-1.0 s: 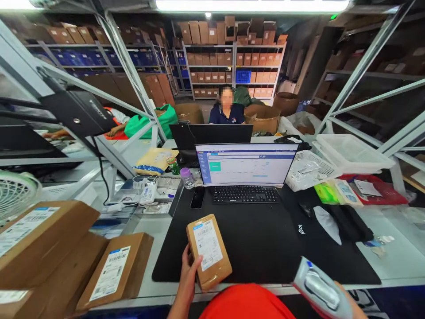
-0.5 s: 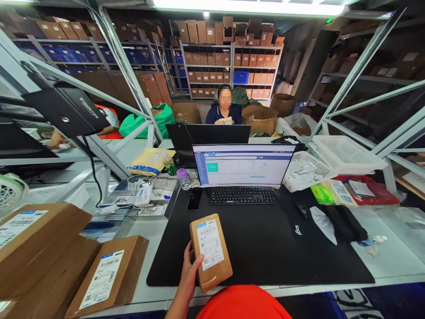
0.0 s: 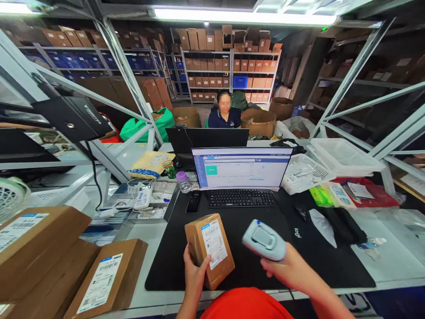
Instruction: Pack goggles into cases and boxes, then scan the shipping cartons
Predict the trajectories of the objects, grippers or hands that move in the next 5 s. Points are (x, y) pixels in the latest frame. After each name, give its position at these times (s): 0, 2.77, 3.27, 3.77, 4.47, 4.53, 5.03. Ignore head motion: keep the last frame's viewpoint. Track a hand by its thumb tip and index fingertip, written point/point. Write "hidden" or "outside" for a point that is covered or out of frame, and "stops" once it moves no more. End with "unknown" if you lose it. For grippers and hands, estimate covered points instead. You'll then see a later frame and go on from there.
small cardboard box with shipping label: (210, 250) hidden hidden (203, 251) (221, 237) stops
gray handheld barcode scanner: (265, 242) (264, 248) (264, 248) (264, 248) (266, 236) (265, 236) (260, 234)

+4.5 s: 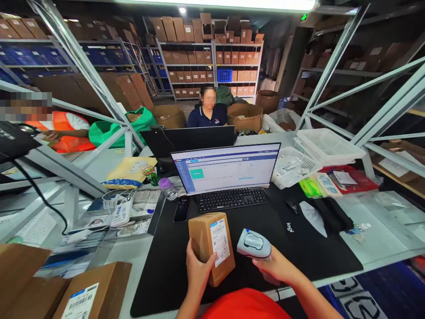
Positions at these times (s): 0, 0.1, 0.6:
right hand: (250, 263)/(245, 249) (249, 260)/(245, 250) (243, 256)/(241, 252)

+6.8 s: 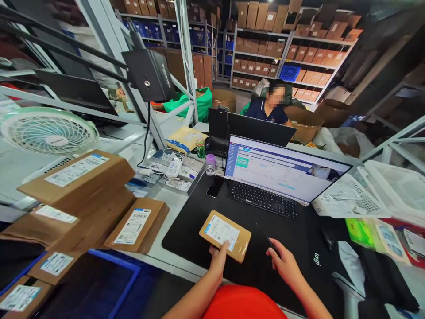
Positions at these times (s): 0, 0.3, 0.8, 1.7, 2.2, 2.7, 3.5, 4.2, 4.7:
small cardboard box with shipping label: (225, 236) (224, 237) (223, 232) (226, 232) (225, 228) (224, 232) (223, 232) (225, 233) (213, 244)
black utility knife: (273, 246) (224, 226) (212, 223) (274, 246) (273, 251) (335, 253) (253, 255) (272, 220) (236, 247)
left hand: (221, 240)/(211, 237) (207, 232)/(196, 226) (209, 231)/(200, 225) (222, 241)/(223, 228) (223, 241)/(234, 233) (230, 257)/(233, 237) (224, 249)/(229, 222) (215, 233)/(199, 219) (216, 222)/(204, 216)
right hand: (268, 248)/(264, 241) (231, 234)/(225, 226) (223, 232)/(219, 225) (283, 259)/(274, 249) (274, 257)/(268, 247) (318, 255)/(317, 253) (259, 259)/(261, 253) (268, 219)/(265, 219) (235, 251)/(229, 250)

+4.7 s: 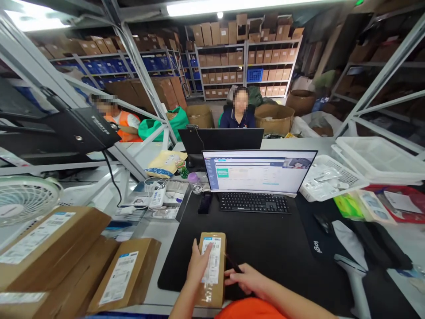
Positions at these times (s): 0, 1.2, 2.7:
black utility knife: (233, 265) (243, 270) hidden
left hand: (209, 244)/(197, 240) (216, 287)/(223, 245) (190, 279)/(184, 272)
right hand: (231, 271)/(227, 271) (248, 273)/(249, 266) (195, 275)/(195, 267)

